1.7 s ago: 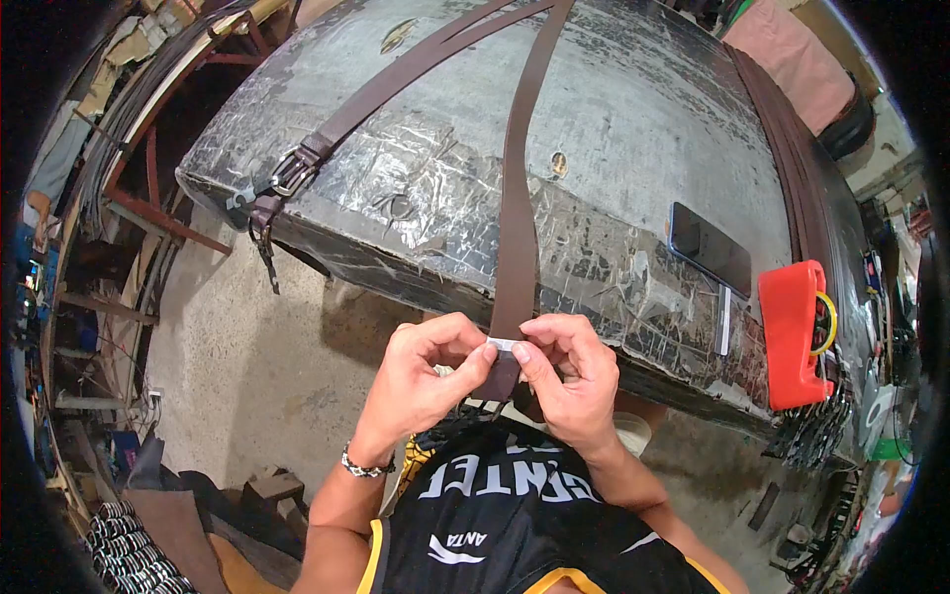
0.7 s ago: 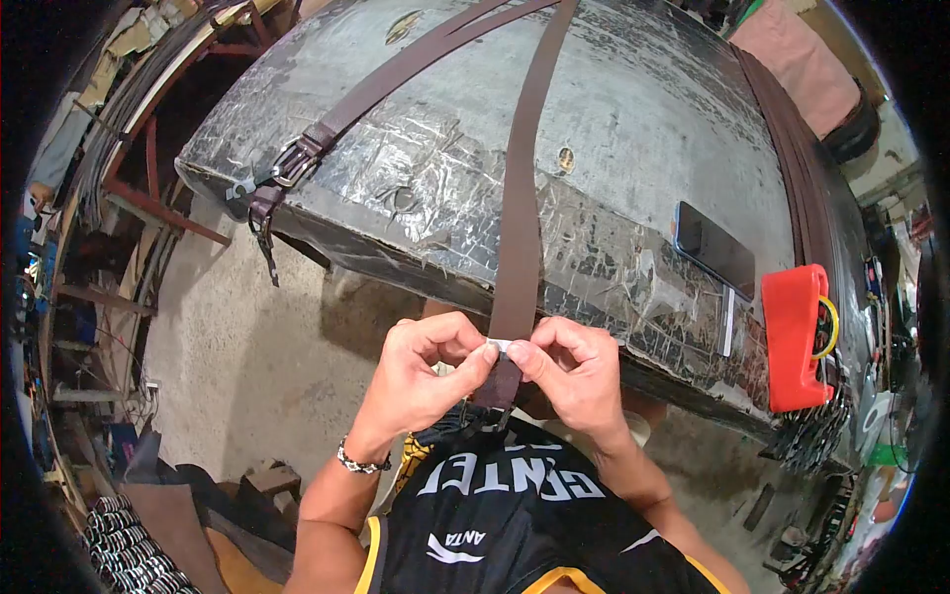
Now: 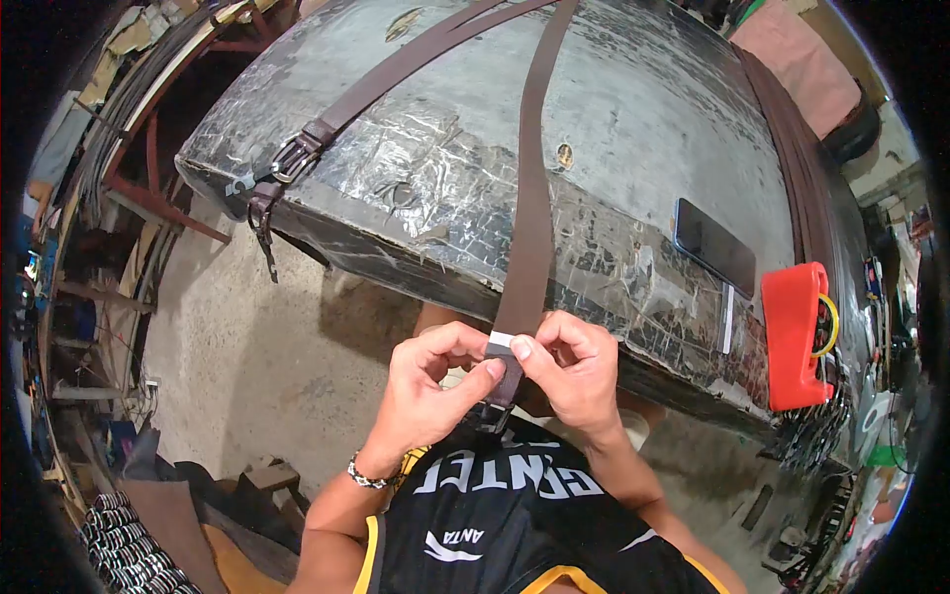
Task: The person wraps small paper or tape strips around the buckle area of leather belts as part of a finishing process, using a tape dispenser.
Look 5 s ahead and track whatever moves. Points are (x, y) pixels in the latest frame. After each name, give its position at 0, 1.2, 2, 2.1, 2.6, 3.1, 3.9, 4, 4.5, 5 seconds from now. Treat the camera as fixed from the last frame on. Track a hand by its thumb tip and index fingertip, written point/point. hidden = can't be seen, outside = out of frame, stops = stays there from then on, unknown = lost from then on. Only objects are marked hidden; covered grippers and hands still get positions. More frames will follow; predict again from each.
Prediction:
brown leather belt with buckle: (534, 200) (578, 146) (610, 135) (608, 129) (606, 126) (603, 129) (575, 147) (559, 154) (538, 193) (536, 201)
small white paper strip: (502, 340) (511, 339) (523, 341) (521, 339) (524, 335) (524, 333) (517, 332) (521, 332) (523, 340) (512, 344)
piece of clear tape: hidden hidden (834, 391) (834, 396) (828, 400) (826, 402) (840, 429) (832, 435) (556, 369) (515, 349)
left hand: (500, 365)/(500, 354) (506, 357)/(494, 364) (517, 357)/(507, 366) (516, 356)/(507, 364) (521, 352)/(509, 359) (521, 350)/(505, 360) (512, 349)/(497, 353) (515, 352)/(497, 354) (514, 360)/(509, 358) (509, 365)/(505, 364)
right hand: (518, 344)/(532, 360) (835, 383)/(827, 383) (838, 394)/(829, 392) (837, 400)/(828, 398) (830, 407)/(823, 400) (828, 406)/(820, 401) (836, 434)/(832, 429) (835, 439)/(830, 435) (567, 386)/(560, 347) (533, 362)/(514, 276)

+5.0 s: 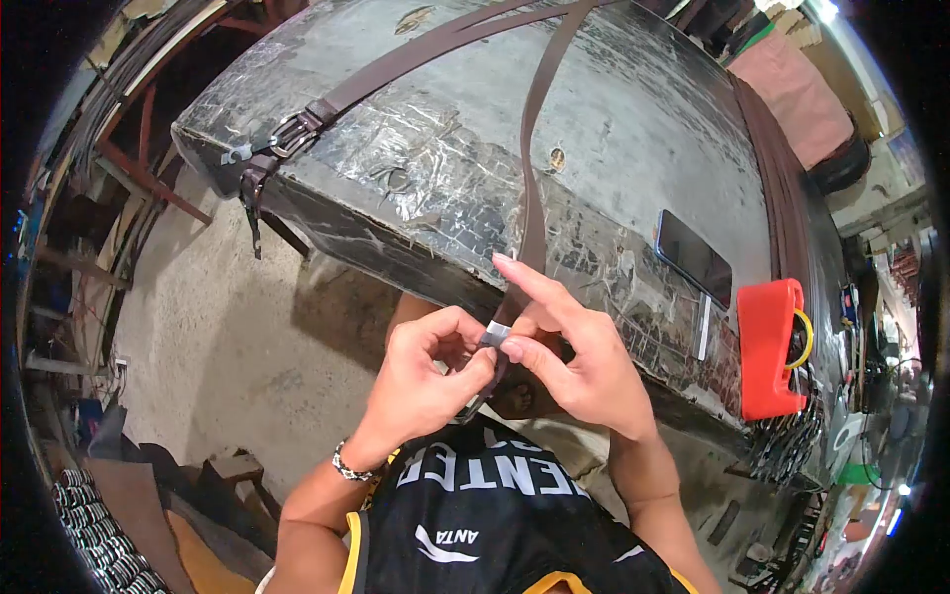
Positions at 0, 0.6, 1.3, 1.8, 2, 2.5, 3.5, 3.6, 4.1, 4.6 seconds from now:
right hand: (518, 348)/(506, 260) (515, 343)/(495, 269) (512, 337)/(507, 267) (516, 343)/(504, 268) (523, 345)/(508, 266) (510, 336)/(494, 267) (506, 339)/(528, 249) (505, 339)/(532, 245) (541, 329)/(546, 267) (511, 336)/(511, 336)

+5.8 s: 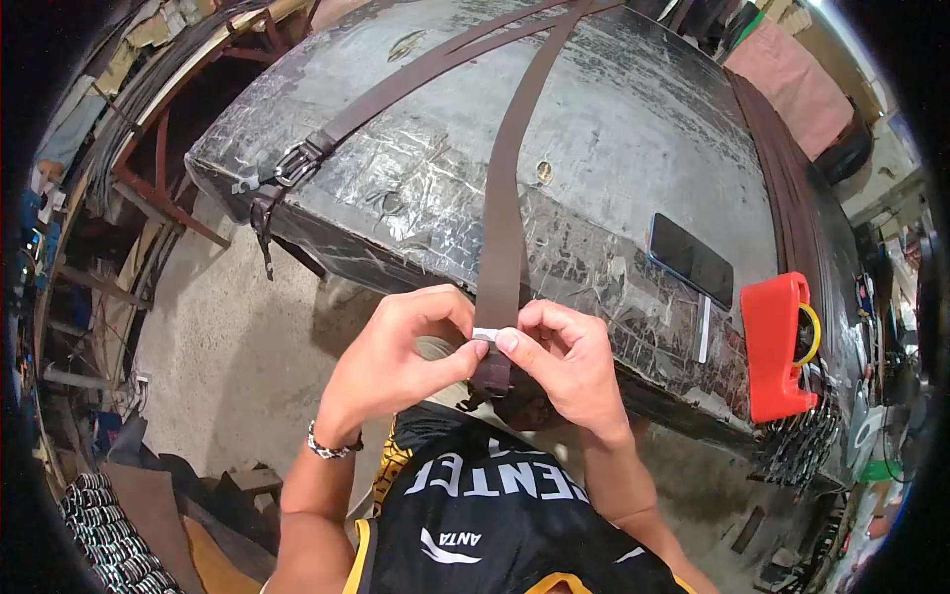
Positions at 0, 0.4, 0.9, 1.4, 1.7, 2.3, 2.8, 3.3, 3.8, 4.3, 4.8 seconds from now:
brown leather belt with buckle: (502, 196) (504, 196) (502, 195) (505, 192) (500, 193) (504, 193) (498, 194) (501, 194) (575, 168) (694, 184) (797, 296)
small white paper strip: (493, 334) (499, 331) (494, 335) (499, 327) (489, 331) (490, 334) (489, 332) (494, 334) (534, 338) (650, 383) (712, 427)
left hand: (482, 348)/(464, 340) (492, 339)/(470, 338) (486, 345)/(465, 339) (480, 321)/(479, 332) (481, 333)/(481, 339) (478, 337)/(479, 345) (471, 329)/(474, 338) (466, 331)/(476, 337) (531, 314)/(561, 305) (655, 366)/(657, 344) (739, 345)/(735, 319)
right hand: (504, 336)/(505, 337) (510, 333)/(511, 338) (505, 337)/(508, 343) (513, 333)/(513, 336) (497, 334)/(498, 336) (495, 337)/(494, 343) (502, 345)/(506, 347) (506, 342)/(507, 352) (563, 337)/(546, 369) (671, 393)/(635, 404) (708, 499)/(693, 465)

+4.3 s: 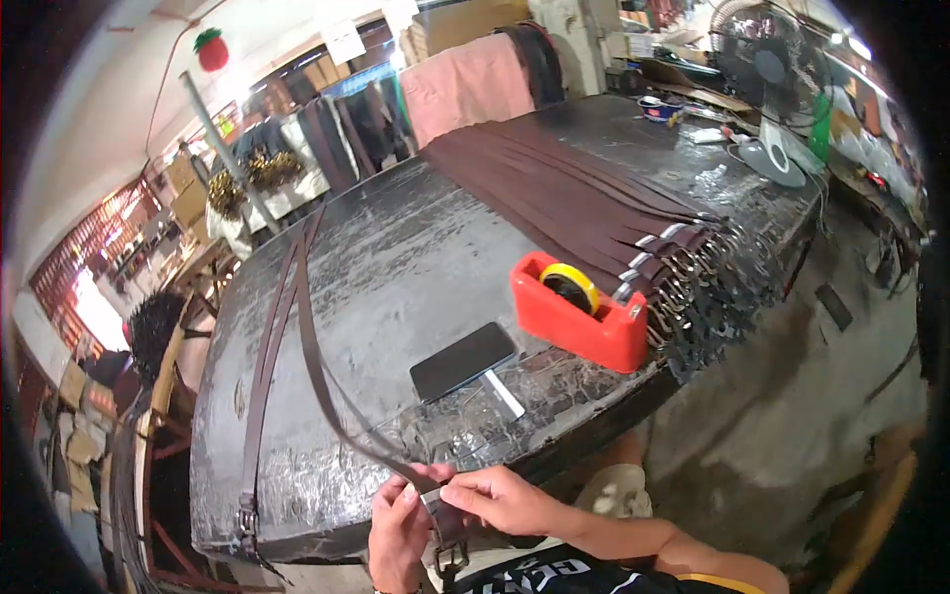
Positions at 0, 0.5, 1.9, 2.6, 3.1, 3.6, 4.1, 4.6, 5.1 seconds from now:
brown leather belt with buckle: (324, 401) (428, 359) hidden (708, 225) (710, 212) (672, 178) (629, 172) (653, 190) (627, 190)
small white paper strip: (433, 496) (482, 485) hidden (799, 341) (820, 329) (790, 281) (721, 215) (746, 216) (704, 217)
left hand: (413, 491)/(427, 468) (440, 429)/(439, 409) unknown
right hand: (444, 492)/(448, 510) (536, 525)/(504, 514) unknown

